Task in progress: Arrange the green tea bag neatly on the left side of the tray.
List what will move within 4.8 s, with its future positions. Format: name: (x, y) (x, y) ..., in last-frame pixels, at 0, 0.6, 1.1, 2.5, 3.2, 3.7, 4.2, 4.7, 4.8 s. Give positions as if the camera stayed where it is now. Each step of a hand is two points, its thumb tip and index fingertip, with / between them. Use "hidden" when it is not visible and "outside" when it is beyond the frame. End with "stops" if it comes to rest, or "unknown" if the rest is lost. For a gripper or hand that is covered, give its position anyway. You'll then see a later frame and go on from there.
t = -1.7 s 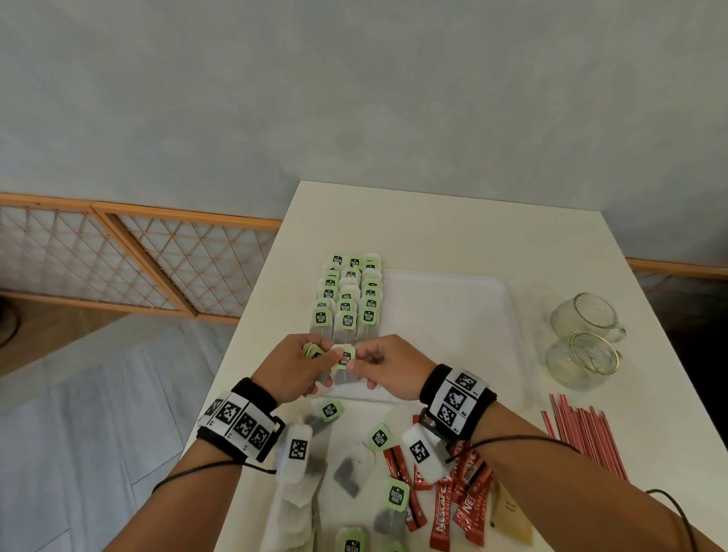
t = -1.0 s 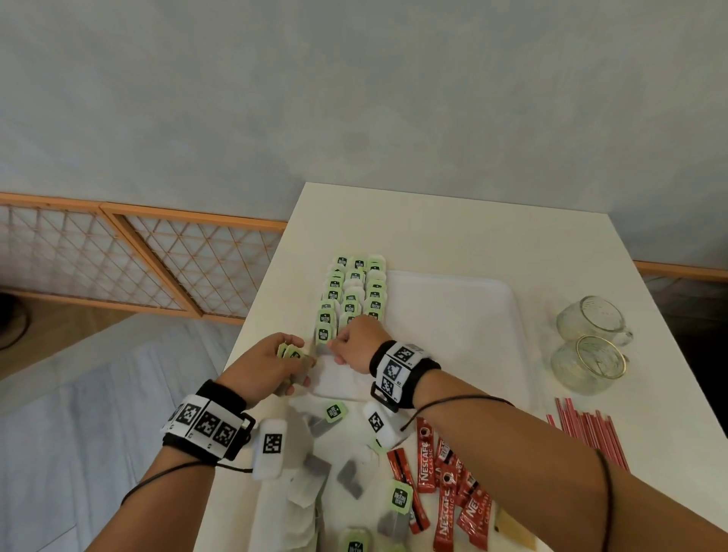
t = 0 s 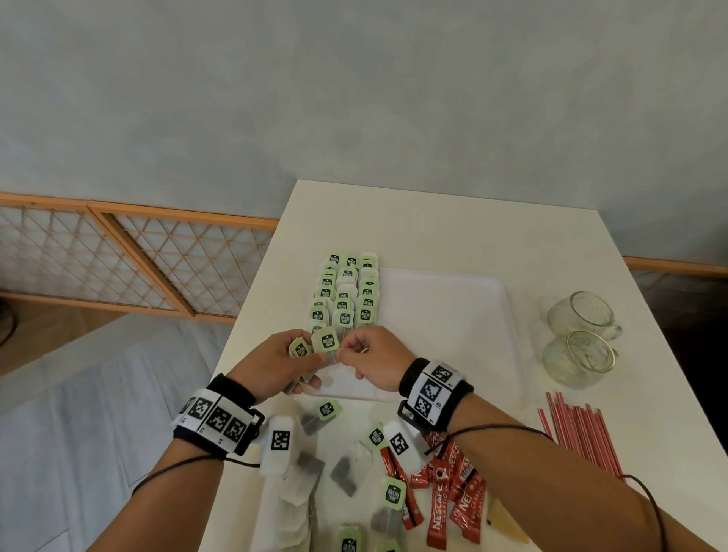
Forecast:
green tea bag: (326, 343) (345, 338) (341, 334) stops
green tea bag: (300, 351) (295, 348) (297, 350) (361, 340) (364, 330) stops
green tea bag: hidden hidden hidden (319, 363) (330, 368) (338, 365) (338, 361) (338, 355) (337, 353)
left hand: (330, 356)/(323, 355) (311, 359)/(320, 360) (315, 359)/(317, 348) (338, 367)/(338, 363) (321, 385)/(343, 343) (340, 390)/(351, 332) (333, 367)/(343, 348) (329, 350)/(340, 354) (326, 353)/(332, 348)
right hand: (338, 353)/(342, 358) (351, 344)/(360, 357) (347, 339)/(355, 348) (359, 342)/(378, 357) (362, 329)/(377, 329) (351, 362)/(357, 356) (366, 339)/(367, 342) (367, 336)/(363, 337) (364, 341)/(360, 337)

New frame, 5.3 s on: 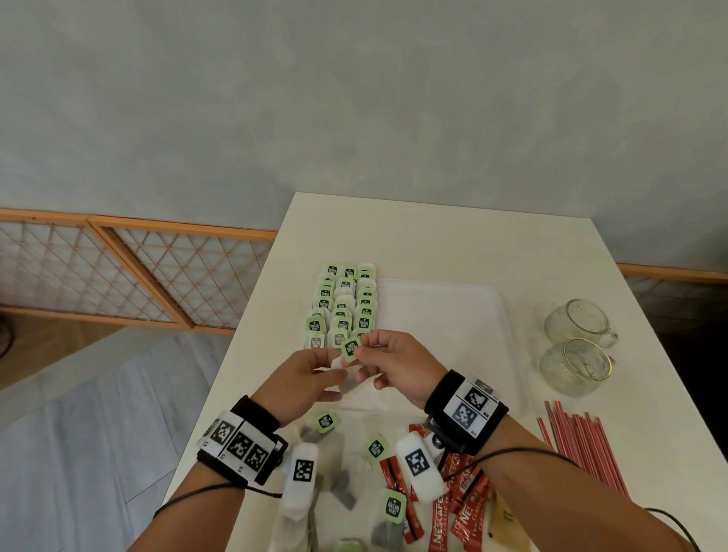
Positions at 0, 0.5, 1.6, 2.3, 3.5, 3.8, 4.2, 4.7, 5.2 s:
green tea bag: (349, 360) (346, 368) (312, 357) stops
green tea bag: (322, 426) (322, 426) (322, 426) (325, 435) (328, 428) (326, 412) (334, 406) (329, 387) (328, 390)
green tea bag: (350, 483) (350, 483) (350, 483) (350, 483) (349, 438) (348, 434) (356, 413) (355, 399) (351, 399)
left hand: (349, 374)/(358, 367) (338, 363)/(353, 363) (310, 415)/(294, 425) (319, 442)/(304, 433) (353, 441)/(333, 438) (341, 422)/(339, 423) (363, 412)/(363, 404) (341, 389)/(337, 404) (346, 391)/(340, 410)
right hand: (354, 348)/(355, 348) (351, 363)/(355, 365) (318, 362)/(327, 378) (358, 435)/(365, 430) (358, 445)/(358, 442) (358, 423)/(356, 417) (363, 391)/(350, 389) (366, 394)/(361, 379) (353, 391)/(355, 380)

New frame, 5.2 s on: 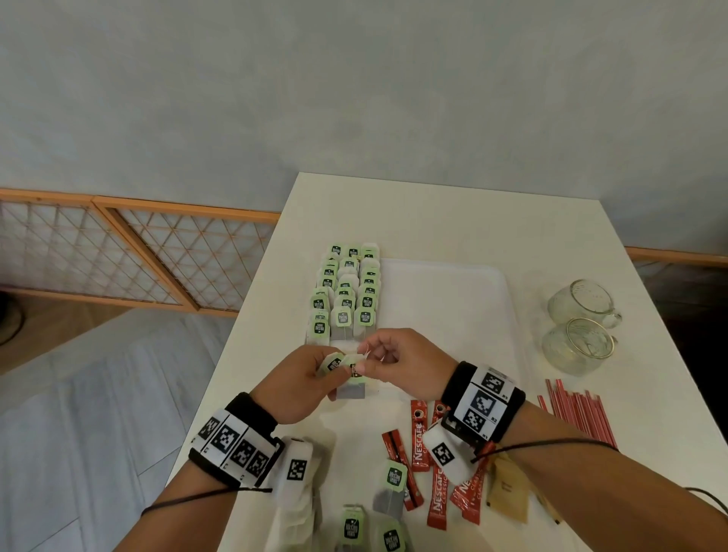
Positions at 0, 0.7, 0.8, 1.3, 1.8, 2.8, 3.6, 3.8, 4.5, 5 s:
green tea bag: (332, 364) (313, 356) (313, 356) (320, 350) (339, 351) (363, 334) stops
green tea bag: (354, 373) (346, 339) (343, 338) (340, 332) stops
green tea bag: (392, 486) (392, 486) (392, 486) (392, 486) (392, 486) (392, 486) (392, 486) (392, 486) (391, 488) (383, 457)
bunch of green tea bags: (304, 465) (304, 465) (304, 465) (304, 465) (304, 465) (304, 465) (304, 465) (302, 464) (312, 470) (323, 448)
left hand: (350, 366)/(343, 384) (308, 363)/(323, 360) (306, 365)/(324, 360) (314, 356)/(326, 354) (328, 352)/(327, 358) (322, 355)/(327, 353) (326, 417)/(330, 395) (308, 495)/(319, 439) (315, 500)/(322, 451) (320, 456)/(315, 455)
right hand: (356, 366)/(358, 355) (354, 344)/(361, 360) (348, 346)/(356, 362) (344, 323)/(356, 348) (350, 340)/(352, 346) (368, 338)/(382, 350) (361, 400)/(374, 404) (369, 463)/(379, 443) (375, 508)/(390, 461) (372, 462)/(375, 452)

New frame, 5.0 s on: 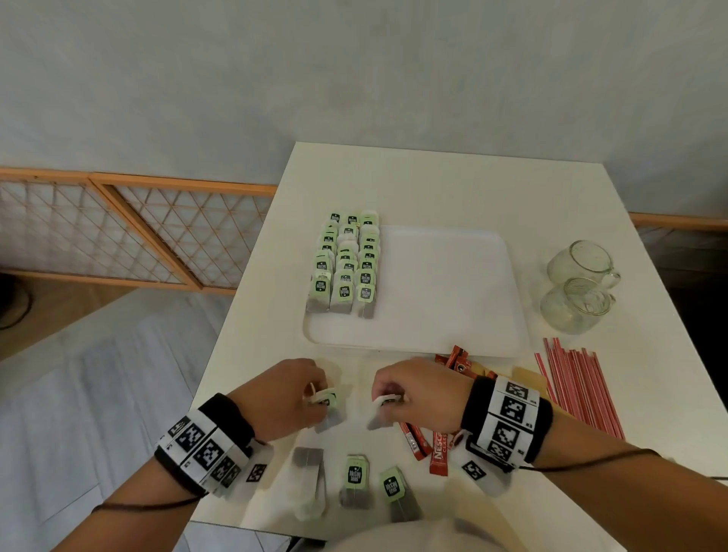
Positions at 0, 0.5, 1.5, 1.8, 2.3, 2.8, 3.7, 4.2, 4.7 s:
green tea bag: (384, 409) (362, 371) (332, 306) (317, 301) stops
bunch of green tea bags: (326, 404) (338, 368) (296, 329) (291, 325) (292, 330) (307, 331) (302, 331) (305, 322) (313, 323)
green tea bag: hidden hidden (301, 317) (299, 314) (309, 312) (336, 310) (342, 301) stops
green tea bag: hidden hidden hidden hidden hidden hidden hidden (326, 323) (363, 307)
left hand: (324, 409)/(319, 409) (346, 375)/(350, 369) (303, 332)/(303, 338) (299, 326)/(300, 332) (308, 325)/(305, 322) (323, 323)/(324, 327) (318, 345)/(320, 325) (327, 326)/(322, 318) (324, 338)/(330, 320)
right hand: (373, 413)/(376, 405) (356, 371)/(355, 364) (337, 315)/(353, 330) (315, 312)/(333, 324) (336, 303)/(325, 311) (340, 312)/(353, 325) (343, 308)/(355, 317) (337, 329)/(346, 343) (368, 320)/(378, 334)

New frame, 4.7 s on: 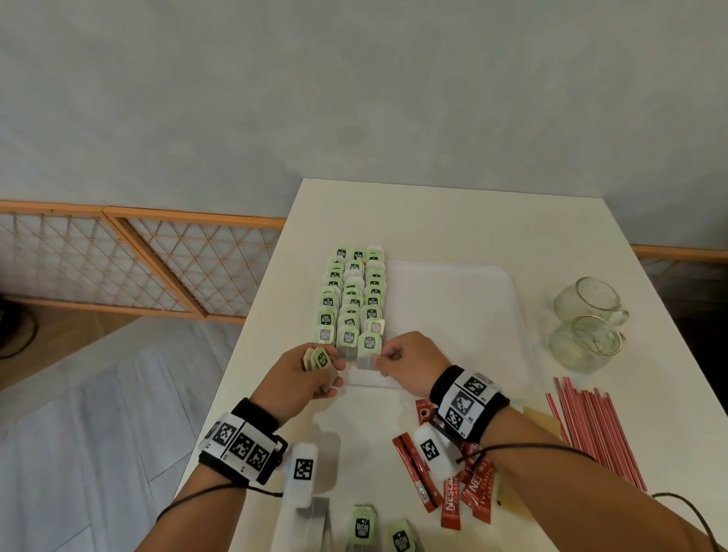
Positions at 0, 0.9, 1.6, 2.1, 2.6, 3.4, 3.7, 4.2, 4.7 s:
bunch of green tea bags: (318, 361) (313, 360) (297, 356) (280, 364) (304, 373) (334, 367) (337, 366) (348, 358) (356, 348)
green tea bag: (370, 347) (373, 330) stops
green tea bag: hidden (336, 358) (344, 343) (322, 350) (325, 344) stops
left hand: (330, 378)/(336, 359) (331, 368)/(337, 363) (304, 374)/(310, 365) (296, 370)/(297, 371) (320, 385)/(322, 382) (329, 362)/(334, 351) (328, 365)/(331, 362) (342, 356)/(343, 349) (329, 365)/(328, 353)
right hand: (374, 359)/(385, 374) (366, 346)/(377, 356) (351, 354)/(359, 370) (324, 360)/(344, 372) (337, 370)/(313, 352) (347, 362)/(347, 366) (351, 359)/(352, 367) (355, 355)/(358, 361) (358, 358)/(374, 370)

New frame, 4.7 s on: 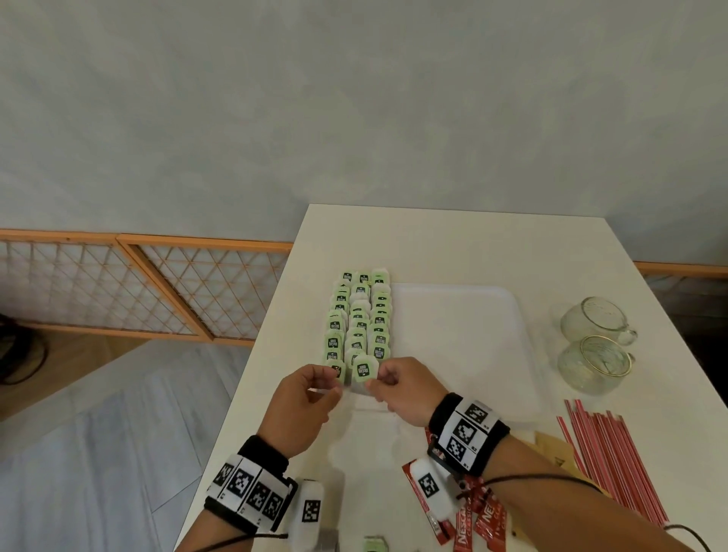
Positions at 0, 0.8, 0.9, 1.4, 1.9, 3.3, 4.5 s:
green tea bag: (375, 545) (375, 545) (375, 545) (375, 545) (375, 545) (342, 495) (327, 503)
green tea bag: outside outside outside outside outside (366, 504) (345, 526)
left hand: (337, 389)/(336, 377) (335, 403)/(346, 380) (336, 413)/(345, 391) outside/(336, 516) (340, 550)/(337, 539) (361, 510)/(363, 490) (348, 512)/(324, 524)
right hand: (366, 382)/(381, 395) (356, 374)/(373, 383) (356, 378)/(380, 392) (382, 516)/(398, 515) outside (367, 486)/(368, 483) (372, 546)/(368, 538)

